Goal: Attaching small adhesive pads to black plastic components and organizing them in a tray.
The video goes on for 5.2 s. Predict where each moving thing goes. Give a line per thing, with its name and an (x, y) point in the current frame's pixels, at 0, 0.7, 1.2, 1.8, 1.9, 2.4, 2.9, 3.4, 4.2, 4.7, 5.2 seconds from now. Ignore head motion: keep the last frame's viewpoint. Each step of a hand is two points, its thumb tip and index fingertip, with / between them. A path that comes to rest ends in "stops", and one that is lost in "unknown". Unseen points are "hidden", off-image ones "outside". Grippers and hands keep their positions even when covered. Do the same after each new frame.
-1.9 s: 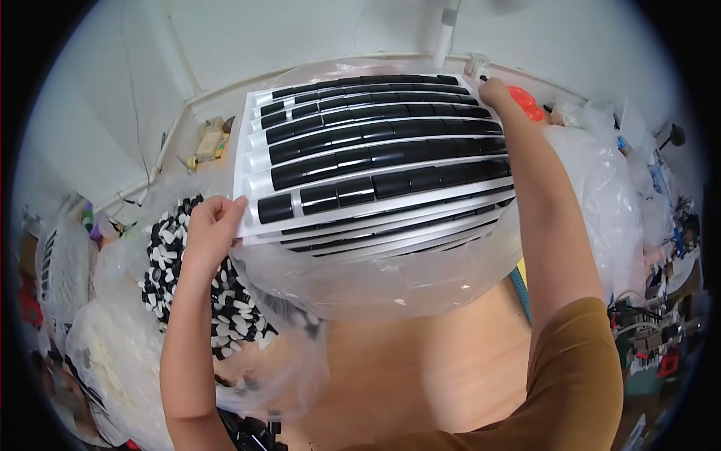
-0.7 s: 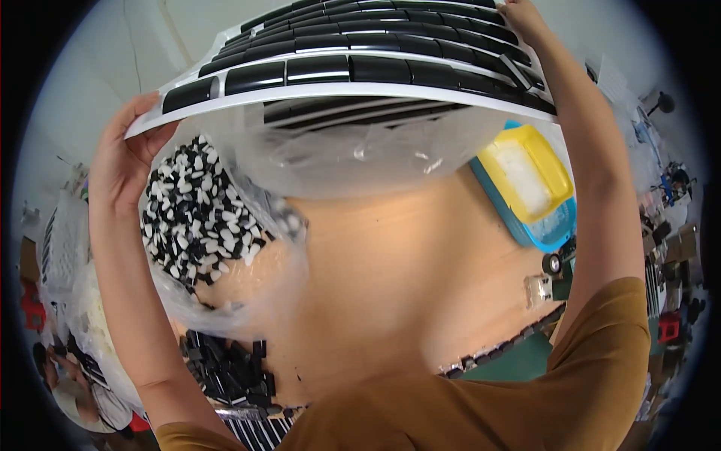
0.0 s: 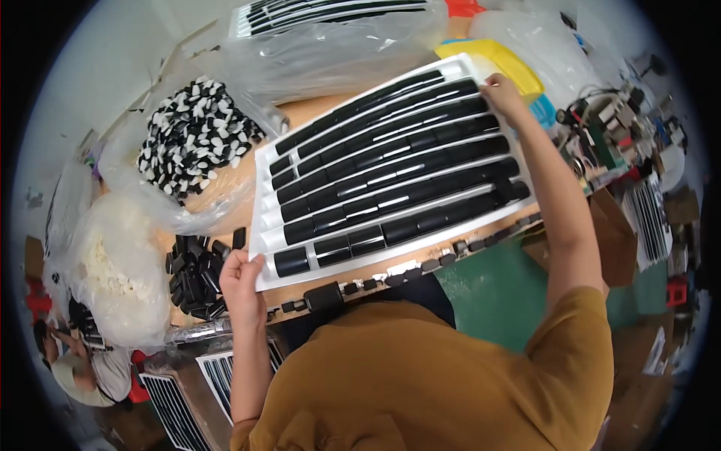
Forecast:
white grooved tray of black parts: (389, 175) (379, 190) (373, 184) stops
glossy black plastic shell: (506, 189) (506, 189) (496, 181) (394, 191) (401, 195) (369, 201) (338, 215) (330, 234) (305, 276) (301, 258) (191, 267)
black insert with white tip: hidden hidden hidden hidden hidden (255, 181) (315, 226) (316, 244) hidden hidden hidden
left hand: (258, 256)/(254, 261) (299, 266)/(290, 274) (244, 260)/(244, 262) (249, 150)/(252, 142) (251, 150)/(253, 147) (253, 168)/(252, 168) (309, 234)/(309, 216) (320, 248)/(319, 236) (255, 217)/(298, 204) (271, 212)/(287, 209) (185, 267)/(184, 268)
right hand: (481, 88)/(486, 87) (477, 126)/(481, 129) (496, 183)/(508, 186) (405, 196)/(407, 186) (413, 197)/(413, 187) (382, 203)/(377, 197) (351, 218)/(346, 209) (345, 239)/(337, 226) (321, 276)/(313, 272) (314, 260)/(306, 250) (334, 268)/(326, 253)

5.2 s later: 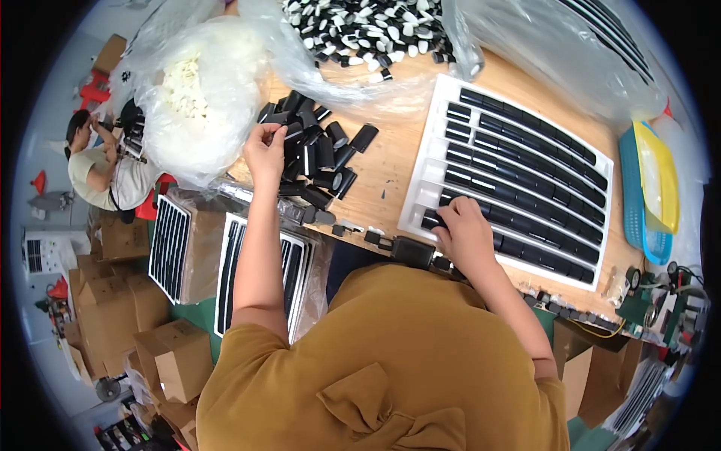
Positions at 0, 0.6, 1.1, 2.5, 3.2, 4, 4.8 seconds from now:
glossy black plastic shell: (431, 220) (431, 220) (432, 221) (469, 221) (431, 239) (272, 124) hidden
black insert with white tip: hidden hidden (406, 124) (446, 212) hidden hidden hidden
left hand: (282, 128)/(279, 128) (387, 74)/(390, 73) (403, 126)/(401, 114) (445, 227)/(454, 208) (393, 145)/(440, 146) (264, 125)/(261, 125) (393, 66)/(385, 64)
right hand: (440, 232)/(443, 214) (437, 229)/(442, 215) (436, 231)/(441, 217) (471, 230)/(469, 213) (432, 246)/(428, 232) (457, 206)/(462, 192) (456, 209)/(462, 193)

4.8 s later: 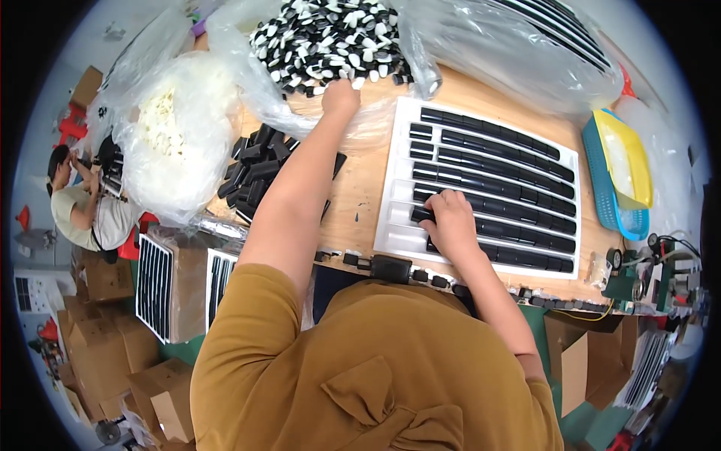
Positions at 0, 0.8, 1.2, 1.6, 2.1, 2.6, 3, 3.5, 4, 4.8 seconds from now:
glossy black plastic shell: (422, 214) (449, 213) (450, 222) (443, 226) (407, 254) (404, 204) (241, 152) hidden hidden hidden
glossy black plastic shell: (425, 192) (425, 192) (425, 192) (425, 192) (425, 192) (424, 192) (423, 192) (438, 188) (483, 202) (451, 223)
black insert with white tip: (354, 83) (426, 208) (426, 216) (420, 222) hidden hidden hidden hidden hidden hidden
black insert with white tip: hidden hidden hidden hidden hidden hidden hidden (336, 92) (348, 94) (426, 218)
left hand: (357, 92)/(349, 91) (420, 216)/(427, 196) (426, 228)/(430, 207) (420, 236)/(424, 211) (370, 167)/(413, 167) (390, 191)/(392, 187) (234, 152)/(228, 152) (329, 93)/(336, 86) (353, 98)/(349, 88) (426, 224)/(436, 211)
right hand: (428, 223)/(432, 207) (449, 221)/(447, 208) (452, 230)/(450, 216) (444, 234)/(443, 221) (410, 261)/(406, 250) (404, 212)/(406, 202) (430, 201)/(431, 186) (444, 197)/(449, 183) (482, 209)/(482, 200) (453, 230)/(451, 216)

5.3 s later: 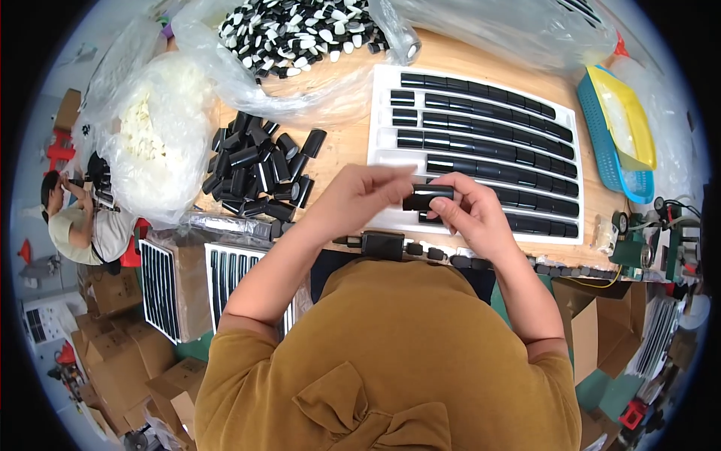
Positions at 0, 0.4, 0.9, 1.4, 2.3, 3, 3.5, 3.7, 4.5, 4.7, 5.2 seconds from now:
glossy black plastic shell: (431, 197) (399, 226) (335, 154) (255, 113) hidden hidden hidden hidden hidden hidden hidden
glossy black plastic shell: (410, 139) (409, 139) (409, 139) (408, 139) (473, 167) (432, 186) (415, 198) (405, 211) (386, 168) (257, 134) hidden
black insert with white tip: hidden hidden hidden hidden (352, 94) (410, 181) (391, 194) hidden hidden hidden hidden
left hand: (400, 177)/(413, 170) (353, 139)/(411, 134) (324, 155)/(324, 143) (248, 105)/(245, 98) (344, 100)/(347, 97) (412, 169)/(416, 159) (369, 128)/(405, 136) (371, 126)/(427, 147) (376, 138)/(382, 149) (267, 126)/(266, 134) (281, 78)/(282, 74)
right hand: (432, 206)/(428, 192) (403, 234)/(396, 220) (391, 157)/(392, 142) (415, 146)/(418, 132) (471, 175)/(470, 162) (436, 191)/(432, 179) (425, 201)/(418, 191) (414, 213)/(406, 203) (386, 177)/(383, 160) (406, 129)/(410, 111) (415, 129)/(413, 111)

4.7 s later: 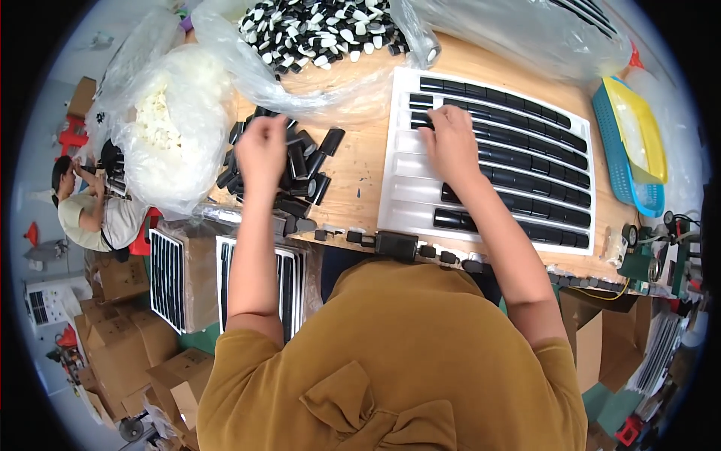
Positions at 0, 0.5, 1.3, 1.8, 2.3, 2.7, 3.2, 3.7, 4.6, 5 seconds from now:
glossy black plastic shell: (420, 121) (421, 125) (482, 154) (466, 177) (451, 187) (419, 200) (401, 206) (250, 138) hidden hidden
glossy black plastic shell: (421, 101) (421, 101) (421, 101) (421, 101) (421, 101) (421, 101) (421, 101) (418, 102) (486, 147) (463, 160)
black insert with white tip: hidden hidden (380, 94) (430, 164) (428, 184) (396, 199) hidden hidden hidden hidden
black insert with white tip: hidden hidden hidden hidden hidden hidden hidden hidden (345, 72) (426, 152)
left hand: (287, 122)/(284, 130) (301, 75)/(302, 72) (381, 99)/(373, 85) (424, 172)/(426, 151) (430, 192)/(433, 173) (375, 118)/(413, 122) (378, 131)/(409, 131) (247, 137)/(243, 131) (342, 78)/(336, 66) (417, 158)/(423, 137)
right hand: (424, 132)/(428, 114) (432, 132)/(431, 115) (484, 162)/(482, 148) (469, 183)/(467, 168) (456, 198)/(454, 180) (429, 208)/(421, 191) (407, 211)/(399, 196) (422, 109)/(425, 88) (486, 153)/(484, 145) (462, 168)/(458, 160)

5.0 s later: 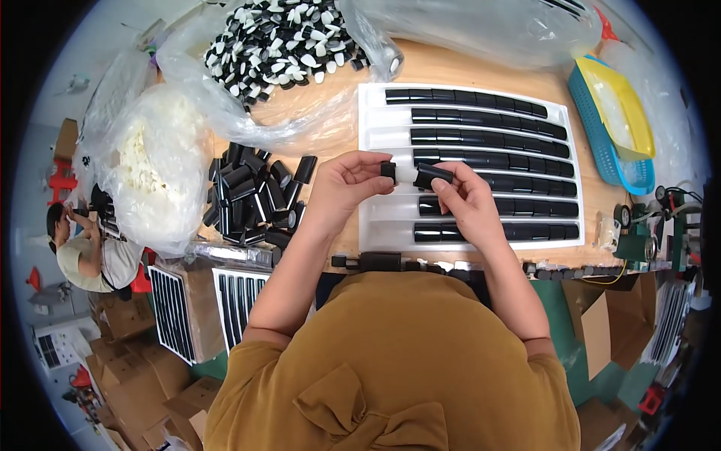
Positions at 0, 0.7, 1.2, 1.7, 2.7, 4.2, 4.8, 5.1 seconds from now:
glossy black plastic shell: (434, 177) (427, 202) (383, 247) (384, 232) hidden hidden hidden hidden
glossy black plastic shell: (428, 232) (428, 232) hidden hidden (425, 234) (447, 217) (433, 223) (429, 224)
black insert with white tip: (397, 173) (401, 201) hidden hidden hidden hidden hidden hidden
left hand: (388, 181)/(392, 157) (403, 213)/(404, 186) (337, 150)/(388, 145) (333, 142)/(370, 134) (264, 96)/(265, 91) (410, 222)/(415, 194) (409, 228)/(414, 191) (405, 229)/(412, 197)
right hand: (435, 184)/(431, 174) (430, 208)/(427, 193) (392, 251)/(385, 241) (394, 235)/(386, 218) (440, 237)/(440, 220) (447, 223)/(445, 208) (439, 229)/(436, 213) (434, 232)/(431, 215)

